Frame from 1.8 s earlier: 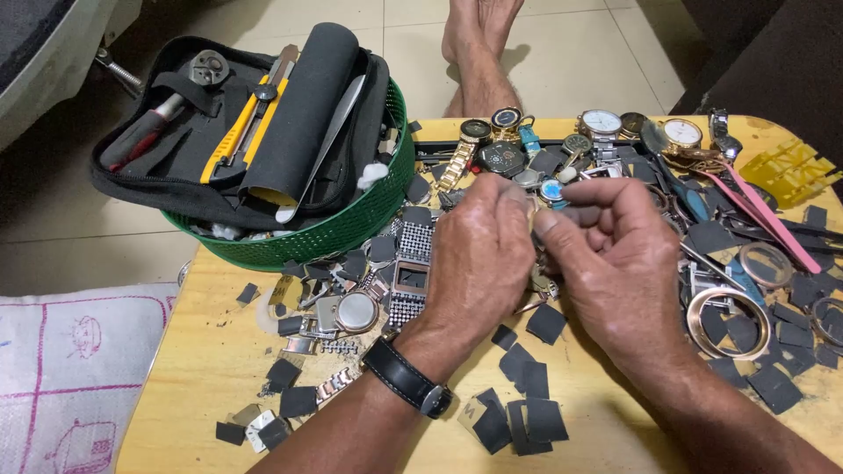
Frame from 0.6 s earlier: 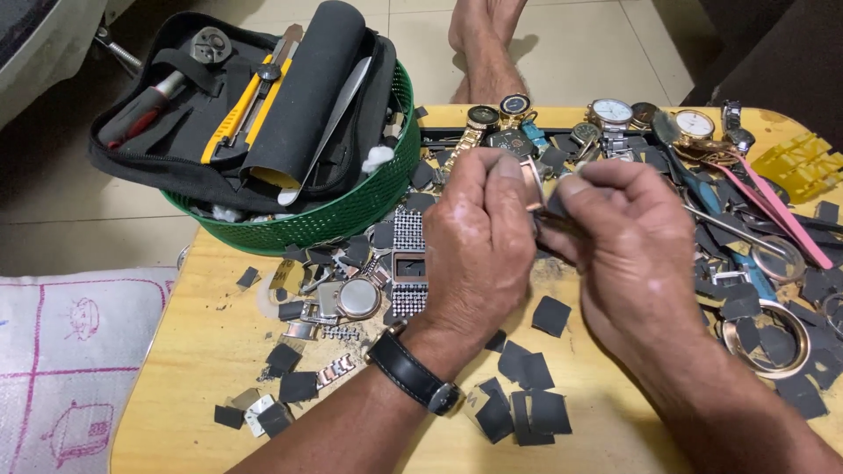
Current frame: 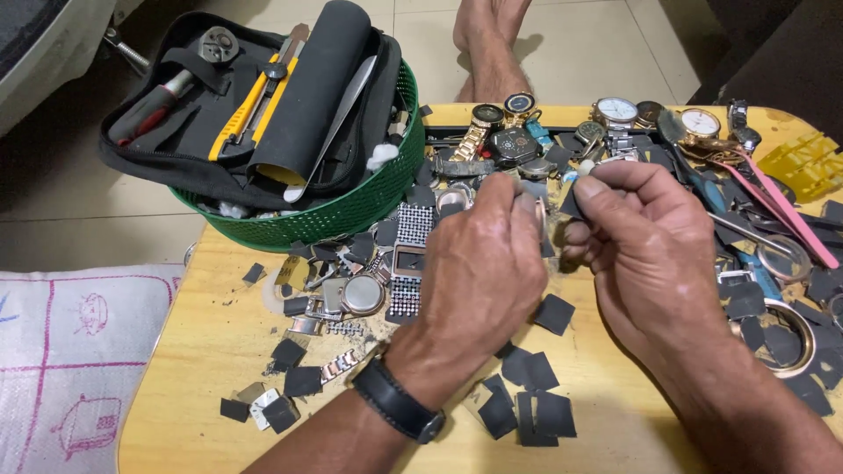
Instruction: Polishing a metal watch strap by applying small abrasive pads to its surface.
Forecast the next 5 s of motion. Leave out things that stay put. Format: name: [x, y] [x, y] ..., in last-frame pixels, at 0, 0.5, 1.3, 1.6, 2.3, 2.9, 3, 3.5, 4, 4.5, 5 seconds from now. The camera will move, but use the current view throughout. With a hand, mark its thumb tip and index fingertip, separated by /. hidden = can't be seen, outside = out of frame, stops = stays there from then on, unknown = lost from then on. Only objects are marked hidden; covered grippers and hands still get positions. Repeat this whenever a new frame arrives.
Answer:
rose-gold rectangular watch case: [541, 221] [547, 227] [539, 210] [548, 214] [552, 215] [553, 216] [563, 224] [556, 220] [549, 214] [551, 215] [565, 228]
small dark sandpaper piece: [574, 201] [566, 232] [565, 230] [557, 229] [561, 219] [562, 219] [563, 218] [569, 214] [562, 229] [560, 221] [573, 213]
left hand: [522, 206]/[524, 205] [527, 214]/[531, 224] [523, 194]/[531, 202] [536, 204]/[545, 214] [536, 206]/[545, 213] [539, 205]/[547, 208] [552, 212]/[553, 216] [554, 225]/[560, 218] [546, 217]/[552, 200] [544, 217]/[552, 198] [552, 220]/[565, 210]
right hand: [588, 192]/[598, 172] [573, 223]/[573, 207] [576, 220]/[571, 204] [563, 224]/[565, 202] [569, 214]/[574, 197] [570, 211]/[578, 195] [578, 202]/[585, 190] [575, 200]/[581, 183] [572, 220]/[582, 197] [573, 213]/[575, 186] [581, 205]/[592, 178]

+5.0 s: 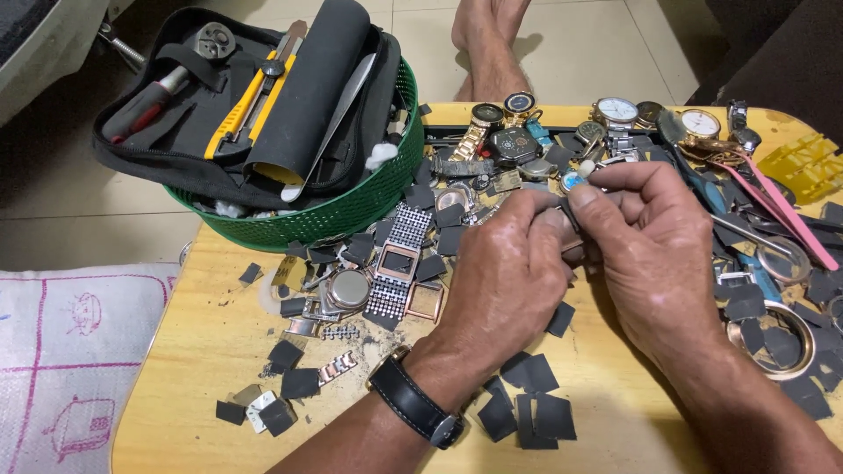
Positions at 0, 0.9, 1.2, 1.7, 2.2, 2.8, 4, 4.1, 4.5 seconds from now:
rose-gold rectangular watch case: [564, 229] [556, 215] [561, 227] [555, 216] [556, 220] [553, 218] [546, 206] [538, 198] [538, 200]
left hand: [551, 222]/[564, 211] [545, 215]/[564, 203] [553, 224]/[572, 207] [554, 219]/[556, 201] [556, 225]/[559, 206] [550, 225]/[553, 200] [545, 215]/[544, 186] [538, 207]/[534, 189] [539, 199]/[536, 186]
right hand: [580, 206]/[591, 179] [577, 211]/[585, 178] [583, 204]/[594, 179] [584, 208]/[595, 177] [584, 202]/[591, 178] [573, 215]/[566, 189] [581, 200]/[586, 172] [576, 209]/[585, 172] [584, 211]/[591, 161]

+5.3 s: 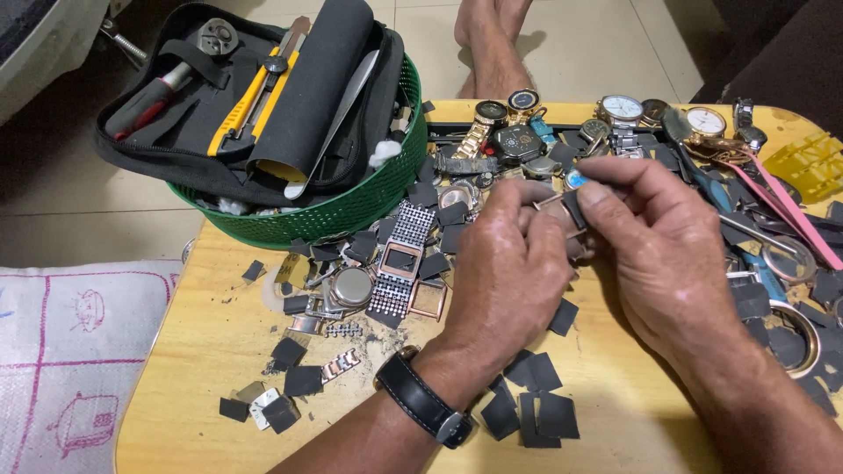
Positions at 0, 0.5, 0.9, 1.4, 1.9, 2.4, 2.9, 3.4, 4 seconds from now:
rose-gold rectangular watch case: [558, 216] [551, 209] [547, 203] [546, 202] [544, 205] [557, 217] [555, 221] [552, 216] [557, 225]
right hand: [589, 199]/[582, 171] [585, 200]/[595, 190] [586, 203]/[599, 187] [582, 201]/[587, 187] [574, 201]/[577, 195] [583, 200]/[579, 187] [579, 207]/[576, 190] [582, 215]/[573, 183] [579, 210]/[584, 197]

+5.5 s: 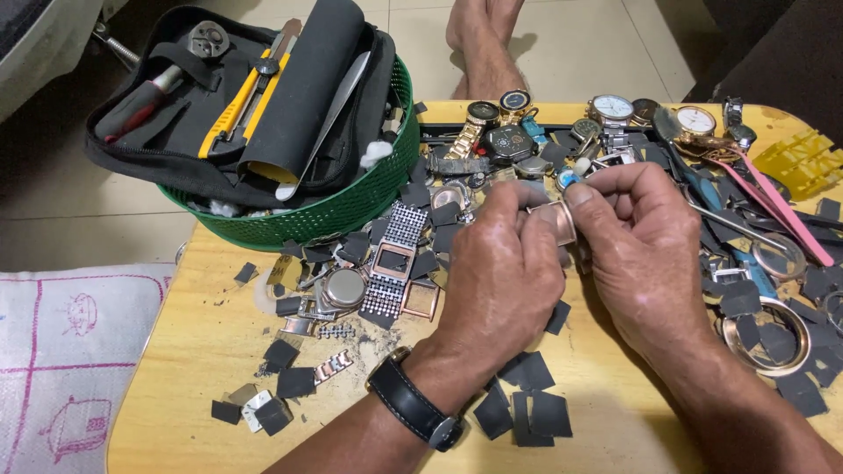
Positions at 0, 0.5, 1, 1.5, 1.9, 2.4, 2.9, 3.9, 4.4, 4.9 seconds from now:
rose-gold rectangular watch case: [553, 222] [552, 223] [560, 229] [555, 224] [550, 214] [557, 218] [555, 222] [551, 221] [546, 211] [540, 208]
small dark sandpaper piece: [570, 207] [564, 211] [572, 213] [571, 213] [568, 207] [576, 205] [566, 212] [568, 210] [566, 207] [554, 215]
left hand: [540, 220]/[546, 205] [550, 216]/[547, 210] [561, 227]/[554, 224] [556, 220]/[554, 215] [549, 215]/[545, 196] [565, 215]/[539, 191] [549, 211]/[547, 202] [555, 217]/[548, 201] [539, 203]/[529, 192] [545, 204]/[535, 201]
right hand: [577, 199]/[582, 189] [572, 201]/[580, 195] [582, 196]/[599, 174] [585, 201]/[598, 172] [579, 195]/[586, 176] [585, 192]/[595, 175] [581, 204]/[593, 171] [579, 201]/[596, 166] [581, 198]/[582, 177] [564, 208]/[570, 184]

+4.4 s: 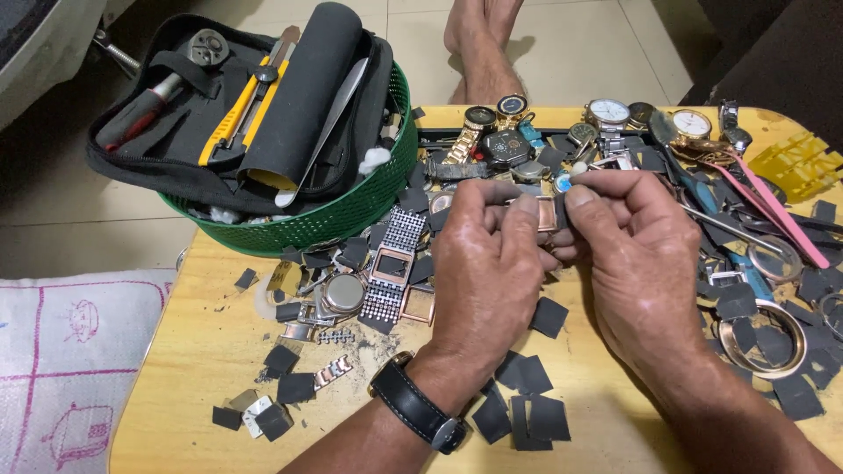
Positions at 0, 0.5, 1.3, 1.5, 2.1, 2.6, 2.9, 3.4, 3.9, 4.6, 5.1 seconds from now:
small dark sandpaper piece: [561, 211] [550, 218] [576, 208] [563, 219] [567, 216] [560, 216] [552, 221] [561, 211] [544, 228] [546, 229] [556, 210]
left hand: [534, 207]/[524, 197] [539, 209]/[530, 205] [550, 218]/[539, 216] [540, 216]/[546, 201] [535, 220]/[533, 181] [537, 212]/[532, 183] [531, 216]/[528, 180] [544, 220]/[539, 193] [523, 214]/[529, 185] [525, 212]/[532, 185] [532, 219]/[527, 195]
right hand: [576, 202]/[577, 181] [559, 212]/[565, 188] [583, 197]/[594, 175] [573, 209]/[584, 171] [574, 205]/[588, 177] [570, 210]/[583, 177] [561, 212]/[578, 180] [572, 200]/[585, 181] [552, 219]/[568, 176] [554, 216]/[567, 179] [570, 200]/[583, 179]

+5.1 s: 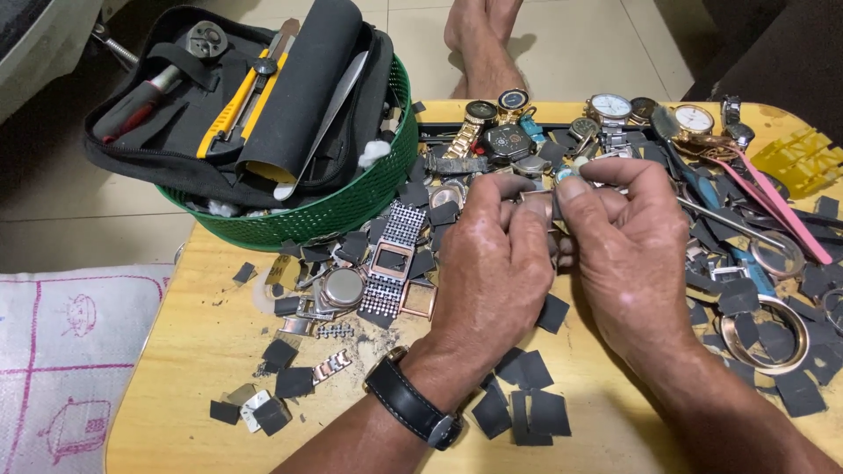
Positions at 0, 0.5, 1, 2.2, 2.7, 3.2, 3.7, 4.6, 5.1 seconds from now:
rose-gold rectangular watch case: [537, 208] [528, 204] [539, 213] [533, 201] [552, 211] [535, 203] [550, 224] [546, 211] [563, 225]
small dark sandpaper piece: [557, 203] [556, 200] [559, 203] [543, 211] [562, 198] [544, 218] [560, 219] [568, 219] [571, 206]
left hand: [533, 212]/[528, 188] [530, 204]/[518, 191] [543, 217]/[534, 210] [527, 202]/[531, 201] [554, 215]/[557, 207] [528, 203]/[537, 203] [537, 216]/[550, 205] [533, 200]/[545, 204] [549, 208]/[560, 217]
right hand: [571, 193]/[585, 172] [564, 196]/[564, 173] [566, 196]/[569, 177] [556, 203]/[562, 188] [578, 187]/[591, 180] [557, 208]/[556, 168] [577, 205]/[568, 170] [585, 200]/[577, 182] [583, 190]/[572, 189]

